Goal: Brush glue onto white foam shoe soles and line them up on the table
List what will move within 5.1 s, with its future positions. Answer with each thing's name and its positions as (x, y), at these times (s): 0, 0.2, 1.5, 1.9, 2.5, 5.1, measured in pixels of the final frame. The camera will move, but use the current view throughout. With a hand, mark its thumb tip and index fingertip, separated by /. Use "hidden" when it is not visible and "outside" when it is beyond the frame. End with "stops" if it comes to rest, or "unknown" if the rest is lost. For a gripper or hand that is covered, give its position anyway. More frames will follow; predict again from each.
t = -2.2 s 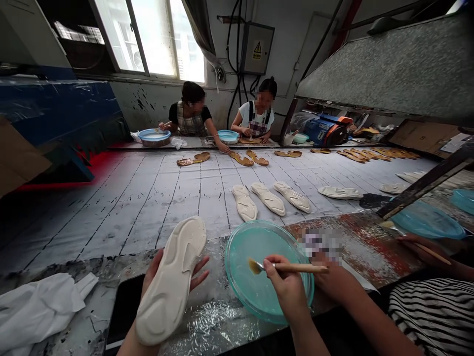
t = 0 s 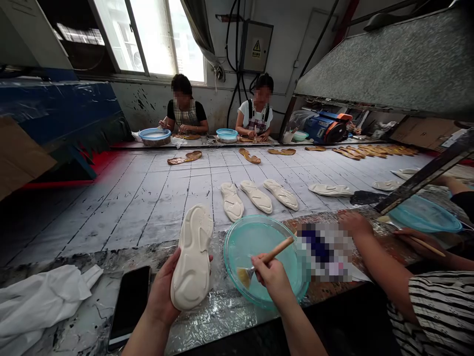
left hand: (185, 250)/(203, 246) (185, 252)/(202, 247) (187, 253)/(205, 249) (187, 252)/(203, 247) (190, 255)/(206, 250) (178, 271)/(197, 263)

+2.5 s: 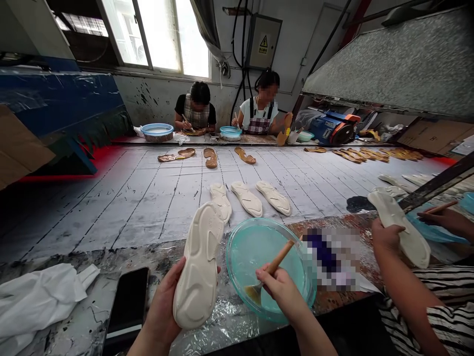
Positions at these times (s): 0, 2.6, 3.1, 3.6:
white foam shoe sole: (199, 265) (186, 259) (189, 269) (187, 260)
left hand: (191, 259)/(209, 253) (179, 279)/(199, 270) (183, 261)/(205, 257) (174, 257)/(197, 246)

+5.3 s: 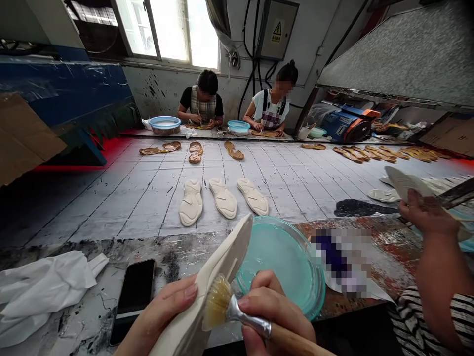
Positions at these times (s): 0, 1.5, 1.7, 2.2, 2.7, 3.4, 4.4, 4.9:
white foam shoe sole: (207, 292) (181, 259) (196, 243) (202, 247) (183, 263) (199, 279) (193, 279) (185, 272)
wooden-handled glue brush: (270, 330) (264, 262) (284, 266) (290, 267) (273, 263) (264, 334) (282, 292) (251, 323)
left hand: (200, 285)/(209, 280) (144, 246)/(158, 234) (166, 247)/(176, 235) (213, 214)/(209, 211) (177, 230)/(188, 230) (196, 242)/(219, 241) (185, 265)/(195, 260) (168, 241)/(207, 233)
right hand: (254, 318)/(247, 311) (252, 262)/(256, 273) (264, 263)/(265, 274) (267, 264)/(270, 278) (256, 260)/(256, 271) (240, 320)/(234, 317) (247, 271)/(238, 266) (246, 302)/(237, 300)

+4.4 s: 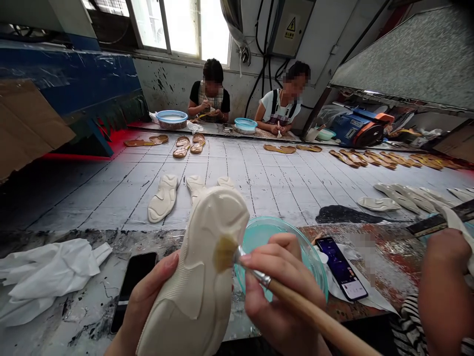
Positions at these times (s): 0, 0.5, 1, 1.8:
white foam shoe sole: (199, 277) (189, 268) (186, 253) (171, 231)
wooden-handled glue brush: (293, 299) (257, 327) (259, 331) (216, 334)
left hand: (191, 261)/(201, 257) (173, 235)/(212, 230) (180, 250)/(187, 234) (160, 215)/(170, 220)
right hand: (255, 273)/(247, 268) (252, 304)/(243, 302) (226, 312)/(216, 303) (217, 325)/(206, 319)

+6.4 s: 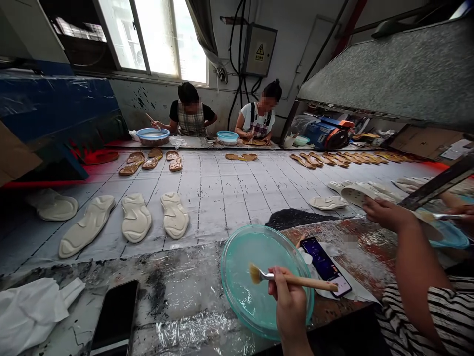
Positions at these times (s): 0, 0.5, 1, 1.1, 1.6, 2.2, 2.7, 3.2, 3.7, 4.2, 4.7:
wooden-handled glue brush: (293, 280) (293, 278) (285, 278) (287, 279) (287, 279) (285, 280) (284, 279) (275, 283) (258, 294) stops
right hand: (302, 252)/(293, 255) (287, 257)/(277, 249) (270, 266)/(263, 271) (271, 266)/(262, 276) (269, 268)/(261, 278) (267, 269)/(260, 279) (266, 269)/(259, 278) (257, 273)/(249, 281) (239, 283)/(234, 291) stops

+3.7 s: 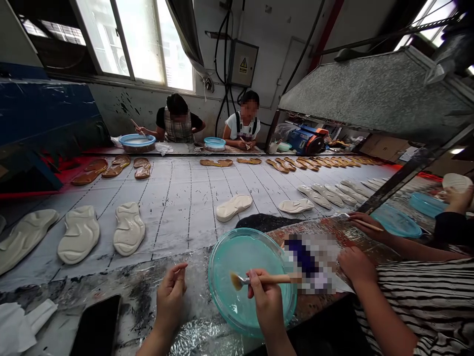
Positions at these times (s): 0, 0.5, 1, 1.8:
wooden-handled glue brush: (267, 279) (267, 280) (270, 279) (264, 300)
left hand: (186, 268)/(187, 267) (186, 269)/(186, 267) (191, 269)/(189, 262) (203, 272)/(203, 263)
right hand: (251, 270)/(246, 279) (252, 272)/(246, 280) (254, 270)/(248, 279) (248, 280)/(242, 273)

